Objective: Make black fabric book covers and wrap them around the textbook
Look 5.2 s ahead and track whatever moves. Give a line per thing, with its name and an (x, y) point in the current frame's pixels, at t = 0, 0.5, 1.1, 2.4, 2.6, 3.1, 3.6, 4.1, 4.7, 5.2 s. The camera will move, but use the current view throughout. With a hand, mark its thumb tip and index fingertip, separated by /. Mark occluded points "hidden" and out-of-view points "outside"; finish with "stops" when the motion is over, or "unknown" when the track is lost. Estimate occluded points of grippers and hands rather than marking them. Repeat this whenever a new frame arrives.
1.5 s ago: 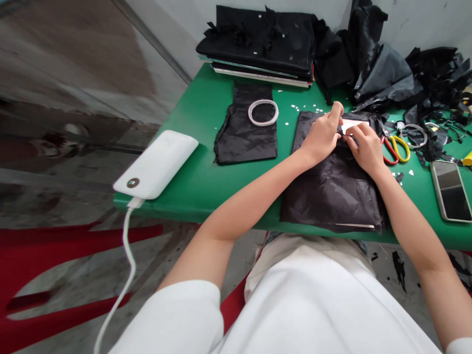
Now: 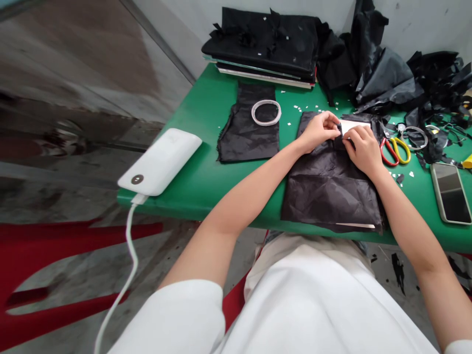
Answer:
left hand: (338, 135)/(338, 124) (341, 137)/(339, 126) (340, 136)/(338, 126) (337, 131)/(338, 127) (336, 119)/(337, 121) (338, 136)/(339, 136) (336, 142)/(337, 140) (334, 142)/(337, 141) unknown

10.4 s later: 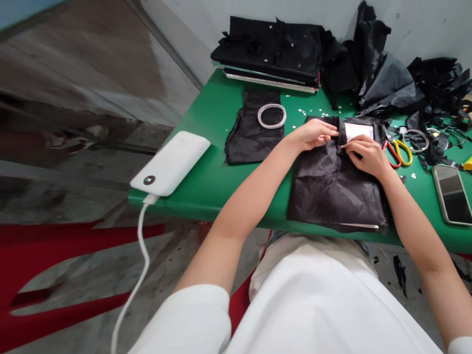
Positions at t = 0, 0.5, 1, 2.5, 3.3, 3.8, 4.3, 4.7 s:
left hand: (337, 137)/(339, 132) (341, 145)/(343, 134) (341, 146)/(343, 134) (344, 145)/(347, 138) (347, 140)/(345, 134) (347, 137)/(351, 137) stops
right hand: (349, 151)/(345, 156) (350, 150)/(346, 156) (350, 148)/(345, 152) (349, 142)/(351, 142) (353, 139)/(354, 140) (353, 139)/(353, 140) (354, 138)/(353, 136) (352, 139)/(352, 140)

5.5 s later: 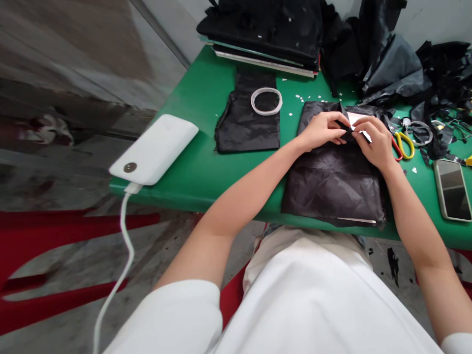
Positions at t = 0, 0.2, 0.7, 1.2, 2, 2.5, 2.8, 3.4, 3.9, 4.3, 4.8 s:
left hand: (347, 135)/(350, 128) (344, 134)/(348, 129) (344, 133)/(347, 128) (340, 133)/(344, 130) (338, 133)/(345, 129) (339, 137)/(345, 130) (339, 139)/(344, 128) (342, 136)/(339, 124) (341, 133)/(335, 122) (346, 117)/(342, 111) (338, 117)/(338, 110)
right hand: (353, 133)/(352, 135) (350, 136)/(350, 140) (349, 141)/(347, 145) (345, 143)/(344, 148) (347, 140)/(345, 144) (347, 133)/(344, 136) (346, 131)/(343, 133) (345, 130)/(342, 131) (346, 139)/(336, 130) (362, 116)/(357, 118) (376, 100)/(379, 120)

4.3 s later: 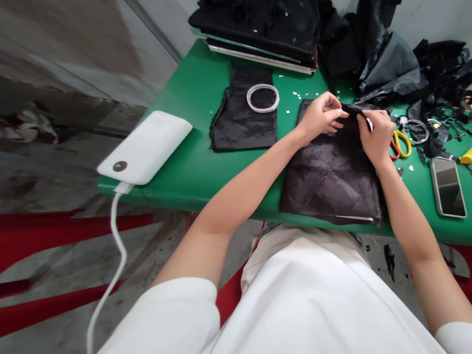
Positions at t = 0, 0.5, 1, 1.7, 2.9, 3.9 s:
left hand: (344, 115)/(340, 109) (336, 115)/(336, 108) (328, 112)/(329, 106) (334, 130)/(337, 116) (316, 89)/(317, 84) (319, 112)/(318, 100)
right hand: (360, 114)/(355, 116) (374, 98)/(377, 118) (373, 105)/(376, 90) (346, 133)/(355, 112) (389, 106)/(379, 106) (366, 131)/(355, 117)

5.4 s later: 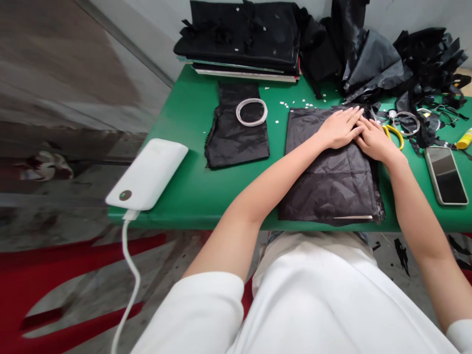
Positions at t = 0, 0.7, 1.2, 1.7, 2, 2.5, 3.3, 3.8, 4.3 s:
white tape roll: (251, 112) (251, 112) (251, 112) (251, 112) (251, 112) (250, 112) (273, 92) (309, 109) (317, 113)
red and yellow scissors: (390, 133) (390, 133) (390, 133) (390, 133) (390, 133) (390, 133) (389, 120) (385, 115) (357, 125)
right hand: (353, 136)/(347, 119) (377, 199)/(365, 197) (372, 200)/(366, 203) (370, 202)/(363, 207) (373, 207)/(361, 205) (393, 172)/(383, 165) (382, 129)/(388, 130) (370, 115)/(380, 110) (346, 137)/(361, 121)

